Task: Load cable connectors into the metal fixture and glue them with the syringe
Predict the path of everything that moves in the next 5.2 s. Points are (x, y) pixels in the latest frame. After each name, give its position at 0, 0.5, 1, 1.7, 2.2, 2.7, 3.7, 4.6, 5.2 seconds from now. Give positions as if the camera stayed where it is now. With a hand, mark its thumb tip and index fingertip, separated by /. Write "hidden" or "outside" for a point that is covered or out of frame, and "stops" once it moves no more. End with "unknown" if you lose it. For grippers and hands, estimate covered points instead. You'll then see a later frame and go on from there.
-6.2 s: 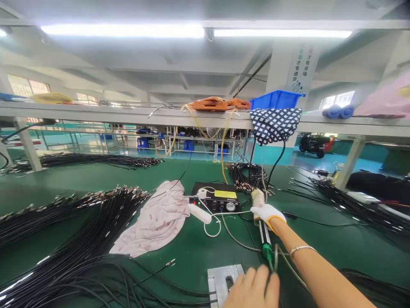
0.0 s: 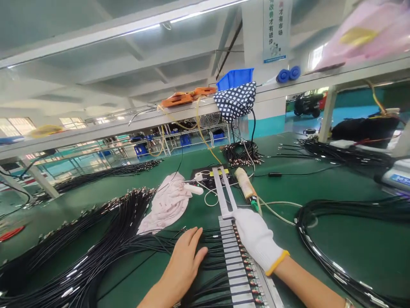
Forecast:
bundle of black cables with connectors: (163, 257) (169, 266) (168, 270) (168, 256) (169, 252) (169, 254) (172, 266) (171, 270) (172, 275)
left hand: (204, 245)/(204, 230) (222, 228)/(212, 244) (219, 230)/(211, 241) (218, 252)/(211, 249) (218, 250)/(209, 256) (221, 244)/(206, 258) (222, 288)/(216, 287) (217, 296)/(211, 306) outside

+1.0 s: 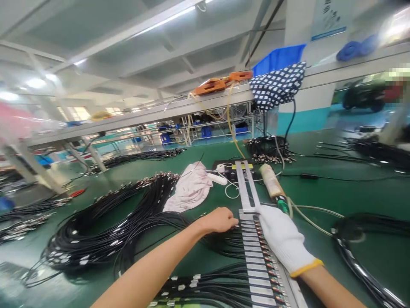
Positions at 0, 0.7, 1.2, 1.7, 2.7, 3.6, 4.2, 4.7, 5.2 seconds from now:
bundle of black cables with connectors: (189, 244) (189, 233) (190, 230) (190, 231) (192, 242) (190, 244) (191, 249) (189, 253) (185, 249)
left hand: (238, 221)/(229, 228) (236, 240)/(228, 236) (235, 238)/(226, 242) (239, 234)/(223, 242) (238, 273)/(230, 270) (231, 278)/(225, 285) (233, 304)/(232, 292) outside (221, 303)/(214, 307)

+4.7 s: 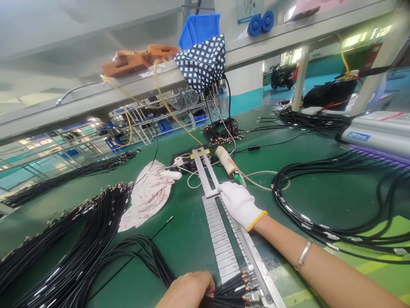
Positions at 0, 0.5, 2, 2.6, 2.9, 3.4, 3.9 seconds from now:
left hand: (209, 306)/(210, 301) (199, 298)/(193, 307) (203, 231)/(206, 229) (204, 231)/(206, 231) (204, 231)/(207, 231) (203, 231)/(207, 231) (204, 236)/(207, 231)
right hand: (224, 192)/(220, 190) (223, 192)/(220, 191) (223, 241)/(207, 234) stops

